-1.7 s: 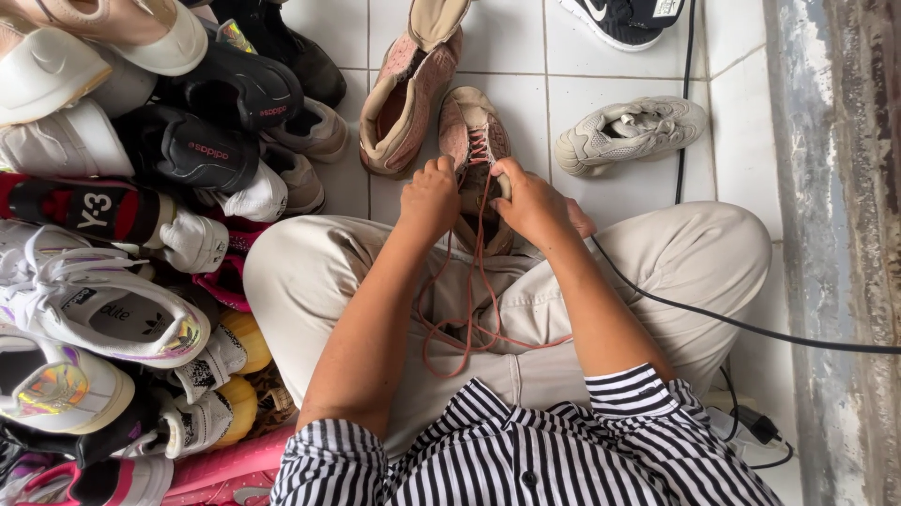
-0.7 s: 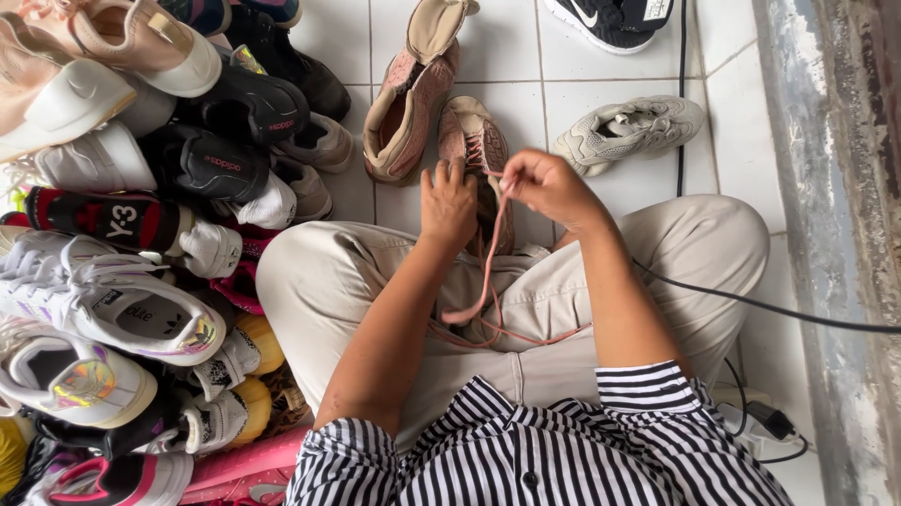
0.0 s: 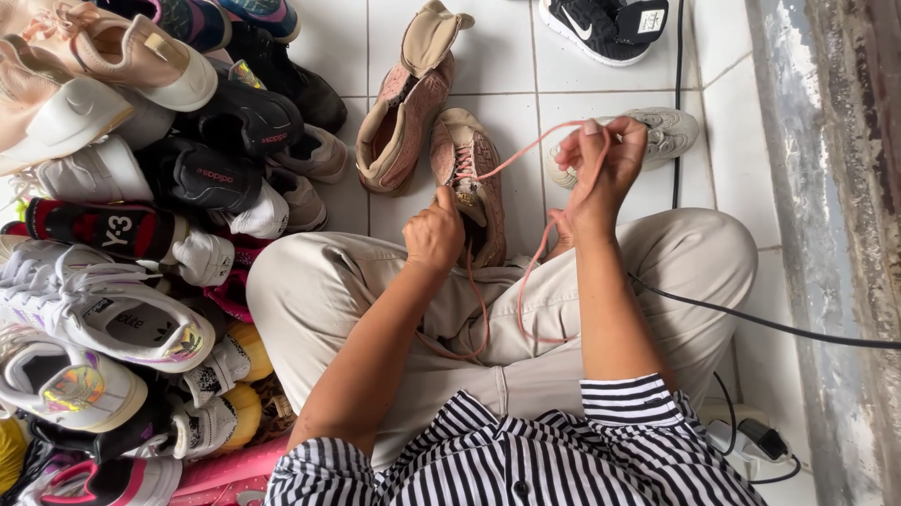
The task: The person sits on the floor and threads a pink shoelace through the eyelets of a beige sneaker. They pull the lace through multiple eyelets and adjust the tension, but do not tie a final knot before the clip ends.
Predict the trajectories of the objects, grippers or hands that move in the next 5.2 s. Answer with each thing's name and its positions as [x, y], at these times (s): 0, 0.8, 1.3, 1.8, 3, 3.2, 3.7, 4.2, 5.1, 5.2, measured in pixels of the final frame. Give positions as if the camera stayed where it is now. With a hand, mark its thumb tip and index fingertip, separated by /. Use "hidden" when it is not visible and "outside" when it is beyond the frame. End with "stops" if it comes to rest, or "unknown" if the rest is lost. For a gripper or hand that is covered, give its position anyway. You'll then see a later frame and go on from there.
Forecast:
pink shoelace: [552, 211] [489, 270] [475, 272] [478, 281] [473, 152] [496, 148] [476, 177] [442, 185] stops
left hand: [448, 201]/[443, 202] [443, 213]/[426, 207] [457, 197]/[463, 206] [465, 212]/[442, 210] [416, 168]/[422, 175] [443, 184]/[458, 202] [471, 174]/[450, 193] [457, 186]/[469, 189] [460, 195]/[471, 193] [466, 196]/[472, 193]
right hand: [595, 121]/[611, 125] [479, 208]/[472, 189] [476, 193]/[474, 174] [470, 197]/[481, 184] [566, 131]/[562, 117] [628, 120]/[617, 97] [576, 112]/[576, 97] [489, 174]/[465, 168] [494, 175]/[490, 171] [497, 177]/[493, 175]

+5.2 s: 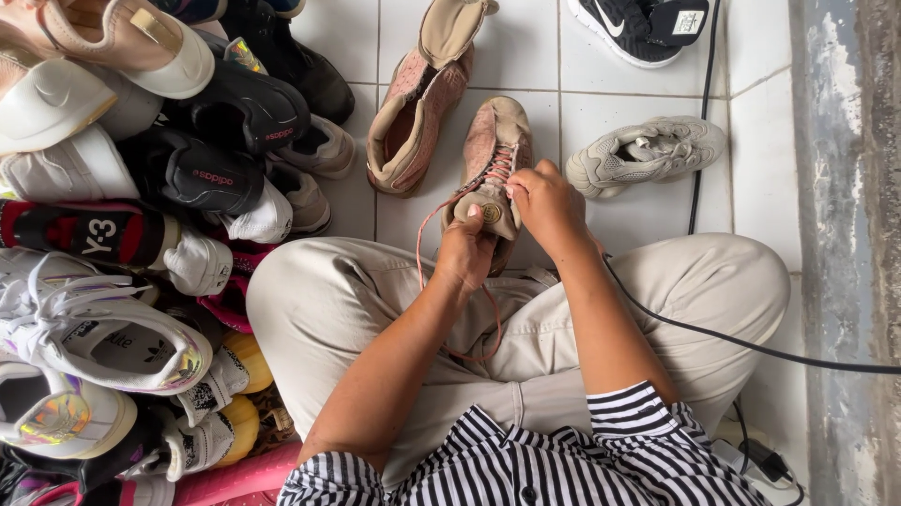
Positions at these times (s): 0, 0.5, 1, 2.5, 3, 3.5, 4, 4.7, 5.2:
beige and pink sneaker: [491, 180] [500, 175] [500, 172] [503, 174] [505, 174] [509, 178] [511, 186] [512, 182] [517, 178]
pink shoelace: [462, 190] [469, 192] [469, 191] [467, 197] [470, 196] [473, 197] [477, 198] [481, 192] [484, 191]
left hand: [477, 201]/[482, 197] [485, 211]/[485, 202] [491, 207]/[492, 204] [480, 222]/[486, 220] [484, 218]/[487, 215] [483, 215]/[482, 216] [490, 221]/[488, 223] [492, 212]/[493, 211] [501, 208]/[504, 207]
right hand: [514, 187]/[510, 185] [529, 198]/[533, 204] [524, 194]/[530, 202] [516, 196]/[519, 201] [514, 197]/[512, 199] [526, 201]/[518, 205] [518, 208]/[515, 206] [513, 201]/[508, 196] [523, 205]/[521, 198]

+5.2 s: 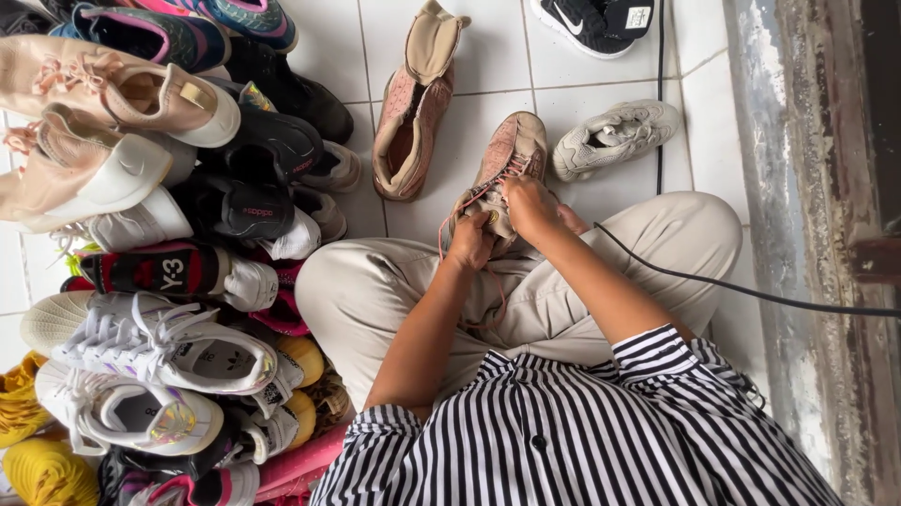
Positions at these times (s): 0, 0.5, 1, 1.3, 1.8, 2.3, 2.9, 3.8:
pink shoelace: [474, 194] [473, 198] [473, 199] [480, 195] [478, 193] [477, 195] [472, 201] [501, 190]
right hand: [512, 203]/[509, 197] [509, 193]/[513, 189] [512, 205]/[506, 205] [508, 201]/[505, 199] [502, 199]/[497, 197] [502, 200]/[500, 197] [498, 199]/[497, 196] [526, 121]/[522, 125]

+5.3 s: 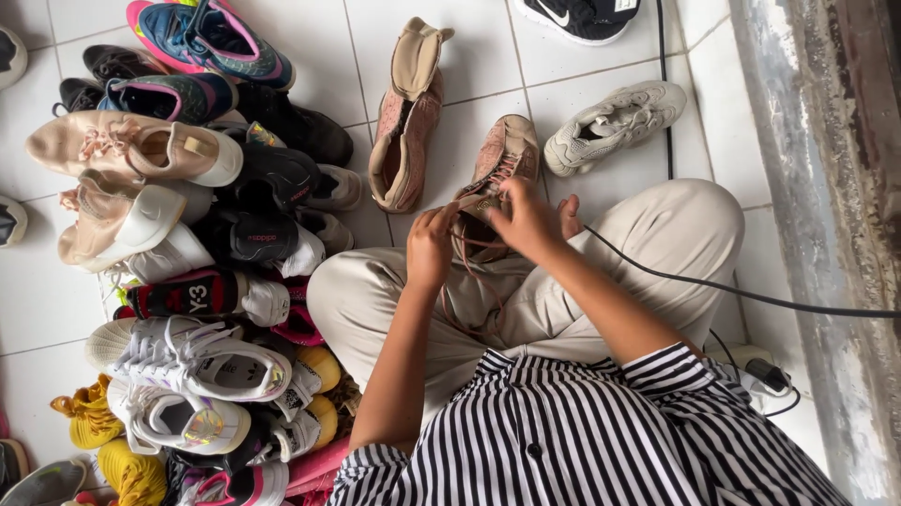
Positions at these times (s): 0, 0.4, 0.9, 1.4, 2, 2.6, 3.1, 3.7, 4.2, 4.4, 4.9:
pink shoelace: [459, 246] [456, 263] [463, 258] [464, 255] [494, 276] [486, 234] [447, 242] [450, 251] [450, 250] [449, 250] [451, 240]
left hand: [457, 217]/[456, 203] [445, 248]/[447, 239] [478, 306]/[489, 292] [468, 290]/[467, 275] [445, 222]/[437, 230] [484, 262]/[485, 253] [405, 158]/[389, 140] [456, 193]/[455, 197] [453, 195]/[456, 198] [453, 194]/[454, 196] [453, 193]/[452, 188]
right hand: [486, 211]/[501, 185] [489, 231]/[489, 218] [490, 237]/[486, 223] [517, 211]/[494, 185] [520, 169]/[521, 161] [496, 152]/[487, 139] [480, 186]/[476, 188] [476, 188]/[473, 182] [470, 193]/[468, 188] [473, 192]/[472, 184] [467, 192]/[464, 184]

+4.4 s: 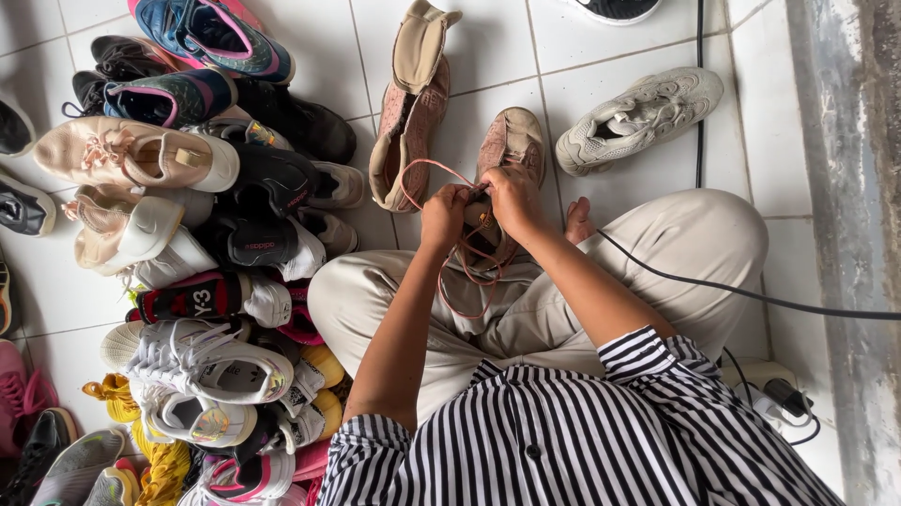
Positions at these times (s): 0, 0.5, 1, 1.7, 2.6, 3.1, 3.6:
pink shoelace: [459, 250] [461, 240] [473, 241] [415, 207] [416, 227] [406, 266] [416, 259]
left hand: [464, 192]/[466, 194] [463, 192]/[463, 186] [470, 190]/[465, 189] [169, 281]/[186, 274] [195, 314]/[173, 300] [461, 233]/[440, 211] [385, 211]/[372, 189]
right hand: [486, 189]/[484, 181] [479, 190]/[476, 182] [489, 183]/[482, 173] [506, 194]/[514, 196] [486, 208]/[495, 207] [479, 256]/[485, 253] [489, 243]/[475, 228]

